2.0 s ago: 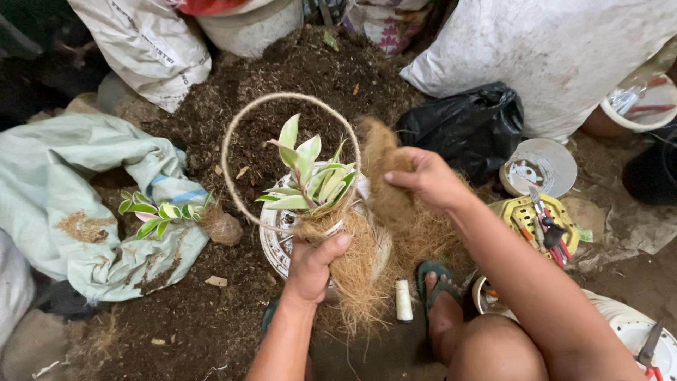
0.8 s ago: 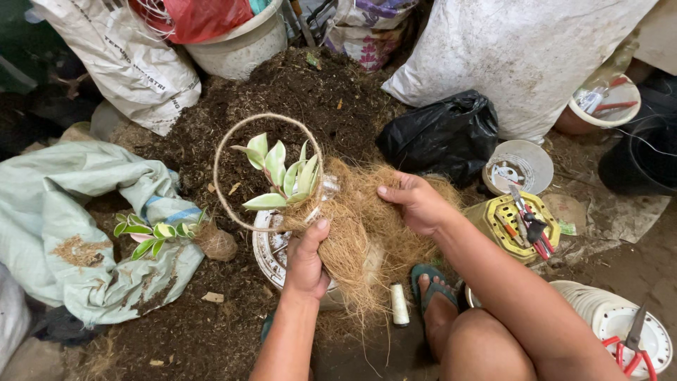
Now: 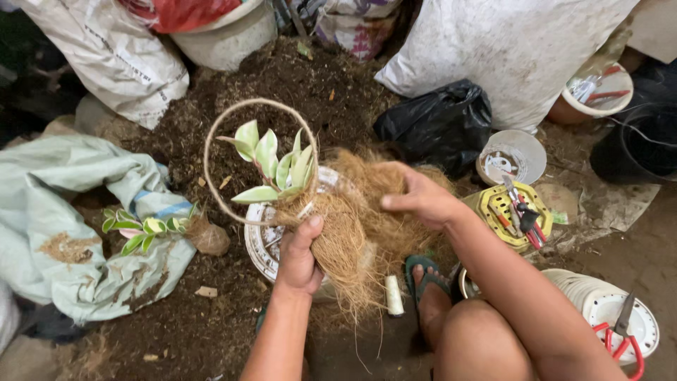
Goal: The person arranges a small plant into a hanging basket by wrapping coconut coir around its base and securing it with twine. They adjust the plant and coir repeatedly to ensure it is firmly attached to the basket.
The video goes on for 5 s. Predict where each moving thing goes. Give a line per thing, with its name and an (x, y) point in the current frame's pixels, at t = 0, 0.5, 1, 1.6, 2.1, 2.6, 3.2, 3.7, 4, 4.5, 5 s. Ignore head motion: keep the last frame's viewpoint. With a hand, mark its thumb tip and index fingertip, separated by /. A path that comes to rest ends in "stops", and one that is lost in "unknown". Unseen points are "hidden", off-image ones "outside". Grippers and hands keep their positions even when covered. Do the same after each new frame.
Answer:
variegated plant with twine hoop and coir base: (296, 195) (223, 210) (252, 215) (302, 219) (306, 216) (286, 215) (283, 218) (265, 214) (266, 215) (275, 200) (277, 202)
loose tuft of coconut coir: (376, 185) (425, 157) (374, 209) (374, 209) (374, 209) (374, 209) (374, 209) (374, 209) (374, 209) (404, 137) (394, 104)
left hand: (320, 221)/(329, 198) (256, 238)/(258, 204) (273, 250)/(276, 210) (321, 256)/(304, 228) (327, 252)/(299, 222) (302, 246)/(295, 229) (310, 242)/(285, 225) (292, 240)/(278, 219) (293, 242)/(279, 229) (301, 226)/(281, 198) (305, 227)/(282, 196)
right hand: (383, 202)/(374, 172) (456, 149)/(451, 143) (334, 230)/(328, 213) (330, 199)/(319, 168) (363, 163)/(351, 150) (404, 169)/(401, 165) (381, 207)/(395, 183) (444, 191)/(443, 191) (456, 185)/(459, 182) (428, 187)/(431, 186) (463, 157)/(458, 150)

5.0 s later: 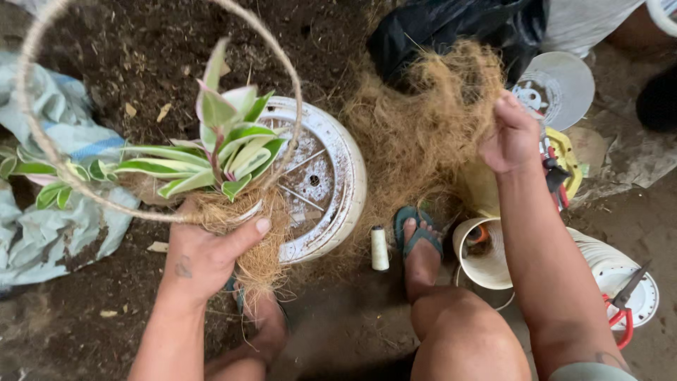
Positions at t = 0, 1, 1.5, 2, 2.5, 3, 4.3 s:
variegated plant with twine hoop and coir base: (224, 182) (246, 169) (243, 162) (233, 157) (229, 153) (237, 164) (237, 164)
loose tuft of coconut coir: (455, 101) (410, 164) (421, 190) (471, 182) hidden hidden hidden
left hand: (267, 223)/(236, 166) (264, 207)/(227, 177) (258, 194)/(217, 180) (250, 190)/(211, 178) (235, 197)/(202, 188) (382, 211)/(358, 176) (490, 109)/(457, 103)
right hand: (498, 104)/(492, 94) (437, 153)/(437, 144) (420, 152)/(461, 125) (459, 137)/(456, 132) (505, 134)/(489, 118) (478, 134)/(472, 113) (466, 129)/(447, 115)

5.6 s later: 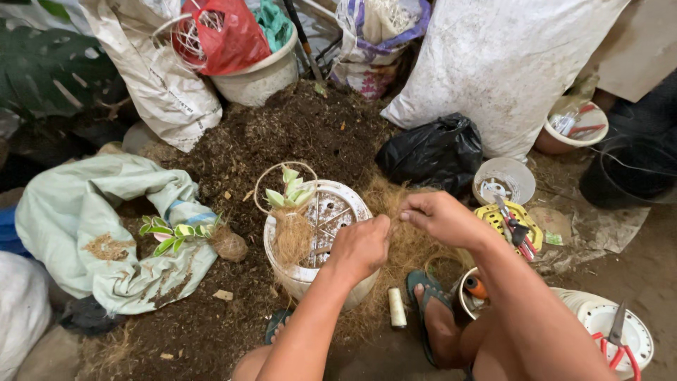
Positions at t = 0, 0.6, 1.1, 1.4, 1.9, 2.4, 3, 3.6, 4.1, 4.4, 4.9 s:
loose tuft of coconut coir: (394, 212) (391, 210) (388, 206) (391, 205) (373, 221) (371, 224) (364, 227) (378, 225) (372, 228) (380, 229) hidden
left hand: (378, 234)/(379, 236) (376, 221)/(366, 236) (371, 216)/(361, 231) (358, 219)/(351, 241) (361, 236)/(352, 243) (366, 231)/(353, 250) (368, 233)/(362, 222) (376, 244)/(350, 205) (369, 234)/(368, 229) (371, 235)/(369, 247) (419, 237)/(410, 215)
right hand: (403, 219)/(402, 217) (407, 208)/(402, 207) (398, 217)/(395, 209) (426, 202)/(425, 213) (402, 207)/(398, 168) (380, 224)/(383, 226) (377, 236)/(373, 233) (391, 225)/(389, 224) (382, 235)/(368, 215) (392, 232)/(387, 229) (419, 216)/(417, 213)

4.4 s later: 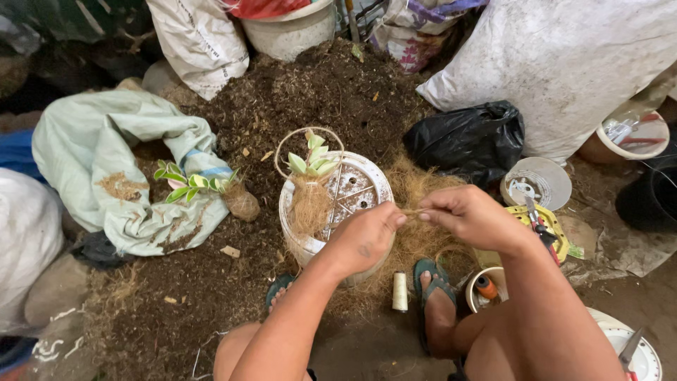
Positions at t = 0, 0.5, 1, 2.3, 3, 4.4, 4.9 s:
variegated plant with twine hoop and coir base: (310, 176) (310, 176) (310, 176) (310, 179) (330, 160) (363, 171) (363, 176)
loose tuft of coconut coir: (413, 213) hidden hidden (463, 144) (428, 165) (400, 168) (397, 170)
left hand: (403, 219)/(396, 230) (450, 228)/(443, 203) (449, 228)/(456, 224) (320, 182)/(286, 186) (350, 189)/(324, 171) (385, 211)/(368, 184) (381, 212)/(360, 184)
right hand: (425, 219)/(419, 214) (451, 205)/(449, 201) unknown

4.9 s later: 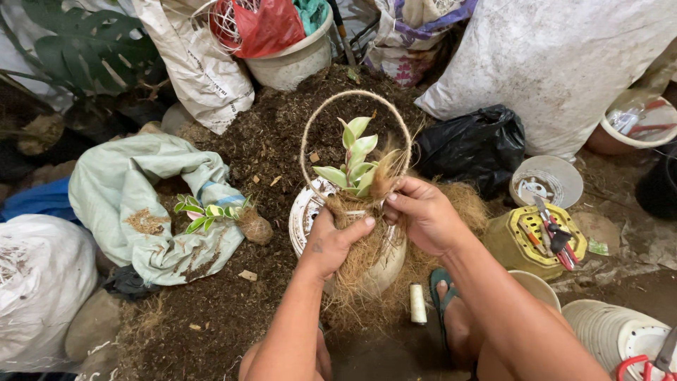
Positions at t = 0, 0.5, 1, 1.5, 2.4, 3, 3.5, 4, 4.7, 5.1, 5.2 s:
variegated plant with twine hoop and coir base: (354, 190) (362, 193) (363, 192) (354, 193) (359, 202) (356, 202) (350, 200) (350, 198) (346, 198) stops
loose tuft of coconut coir: (385, 182) (376, 203) (360, 218) (357, 222) (369, 248) hidden hidden hidden hidden hidden hidden
left hand: (373, 222)/(356, 198) (378, 231)/(356, 201) (376, 228)/(360, 205) (374, 220)/(361, 201) (354, 224)/(371, 208) (383, 233)/(364, 202) (377, 228)/(367, 208) (373, 220)/(354, 200) (376, 216)/(356, 197) (369, 217)/(343, 200) (367, 220)/(343, 203)
right hand: (390, 196)/(383, 189) (394, 216)/(379, 208) (389, 226)/(372, 221) (371, 213)/(374, 204) (376, 227)/(381, 219) (401, 207)/(390, 195) (389, 205)/(393, 211) (382, 217)/(387, 216) (383, 216)/(381, 201) (371, 223)/(369, 213) (368, 222)/(367, 213)

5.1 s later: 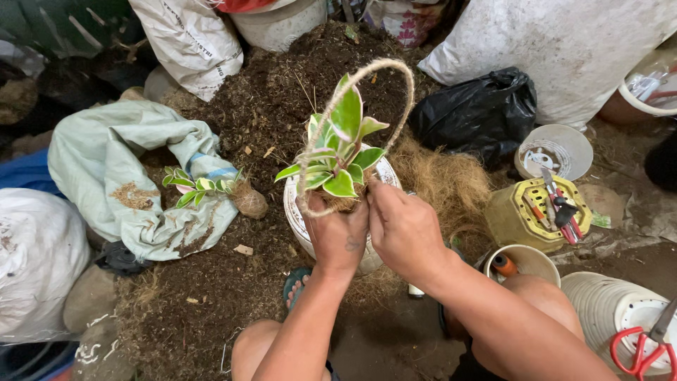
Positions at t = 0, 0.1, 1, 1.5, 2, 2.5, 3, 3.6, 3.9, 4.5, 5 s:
variegated plant with twine hoop and coir base: (341, 171) (341, 170) (340, 172) (329, 169) (320, 169) (313, 166) (354, 187) (295, 167) (289, 174) (273, 174) (336, 189)
small stick wound with thread: hidden hidden hidden hidden hidden hidden hidden hidden (354, 224) (462, 127) (485, 284)
left hand: (370, 193)/(342, 174) (367, 195)/(342, 176) (363, 213)/(352, 167) (356, 184)/(343, 172) (342, 183)/(352, 189) (342, 200)/(347, 185) (382, 229)/(374, 197) (311, 203)/(311, 169) (303, 211)/(303, 178) (287, 217)/(291, 175) (342, 234)/(315, 190)
right hand: (372, 199)/(370, 188) (369, 199)/(368, 189) (360, 199)/(364, 178) (366, 189)/(364, 176) (352, 213)/(349, 182) (366, 251)/(341, 199) (380, 203)/(378, 184) (398, 168)/(396, 166) (359, 232)/(353, 223) (455, 144)/(451, 140) (500, 305)/(477, 285)

